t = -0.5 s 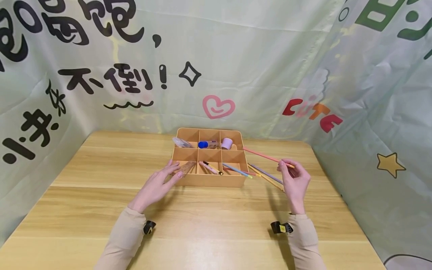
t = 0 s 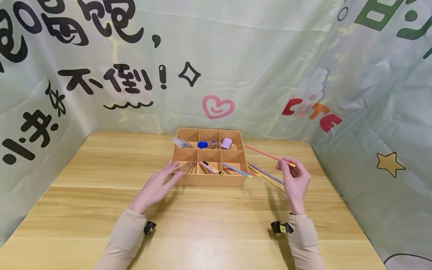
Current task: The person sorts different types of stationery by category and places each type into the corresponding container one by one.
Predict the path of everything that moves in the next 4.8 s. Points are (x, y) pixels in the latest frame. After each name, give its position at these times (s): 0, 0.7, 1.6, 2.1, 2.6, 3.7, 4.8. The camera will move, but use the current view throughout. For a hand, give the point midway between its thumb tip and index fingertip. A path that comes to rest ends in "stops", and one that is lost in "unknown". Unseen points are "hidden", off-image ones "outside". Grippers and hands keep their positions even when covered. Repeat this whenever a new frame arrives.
red pencil with yellow end: (270, 156) (269, 155) (261, 159) (252, 164) (252, 169) (249, 172) (249, 172)
right hand: (287, 160) (286, 160) (278, 163) (271, 166) (266, 169) (262, 171) (261, 172)

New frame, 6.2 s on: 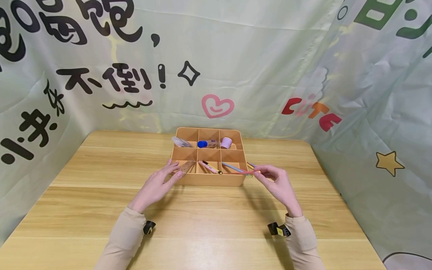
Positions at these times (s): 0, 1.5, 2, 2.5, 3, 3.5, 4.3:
right hand: (259, 172) (260, 171) (258, 173) (259, 172) (268, 167) (272, 171) (279, 183)

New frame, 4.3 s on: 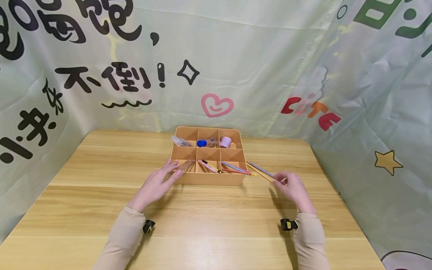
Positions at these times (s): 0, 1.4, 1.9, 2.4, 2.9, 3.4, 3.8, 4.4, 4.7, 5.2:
yellow pencil with blue end: (263, 175) (264, 175) (265, 178) (265, 179) (266, 178) (271, 170) (274, 165) (273, 158) (273, 157) (269, 156)
right hand: (278, 182) (281, 189) (281, 191) (281, 193) (284, 189) (288, 176) (293, 166) (294, 163) (295, 161) (290, 161)

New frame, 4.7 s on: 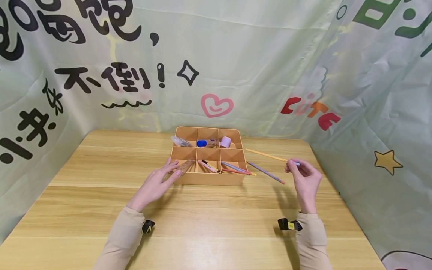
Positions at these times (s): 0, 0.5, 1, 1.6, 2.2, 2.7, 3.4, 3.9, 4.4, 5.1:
yellow pencil with blue end: (273, 157) (269, 156) (266, 156) (261, 158) (259, 160) (258, 161) (252, 163) (250, 164) (238, 168) (238, 168)
right hand: (294, 161) (290, 161) (288, 160) (284, 161) (280, 163) (277, 164) (270, 167) (266, 168) (264, 170) (271, 167)

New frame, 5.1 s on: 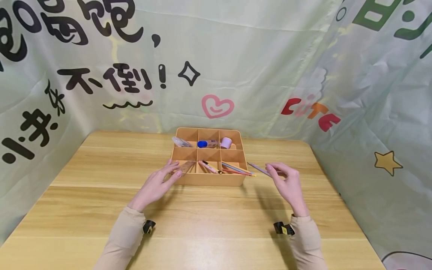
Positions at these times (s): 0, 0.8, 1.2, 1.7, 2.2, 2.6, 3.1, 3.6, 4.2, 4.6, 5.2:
purple pencil: (263, 171) (263, 171) (263, 171) (264, 171) (264, 169) (267, 161) (266, 150) (264, 143) (253, 147) (251, 149) (245, 156)
right hand: (271, 167) (286, 173) (283, 178) (282, 183) (283, 183) (285, 176) (286, 165) (286, 158) (276, 159) (272, 161) (263, 165)

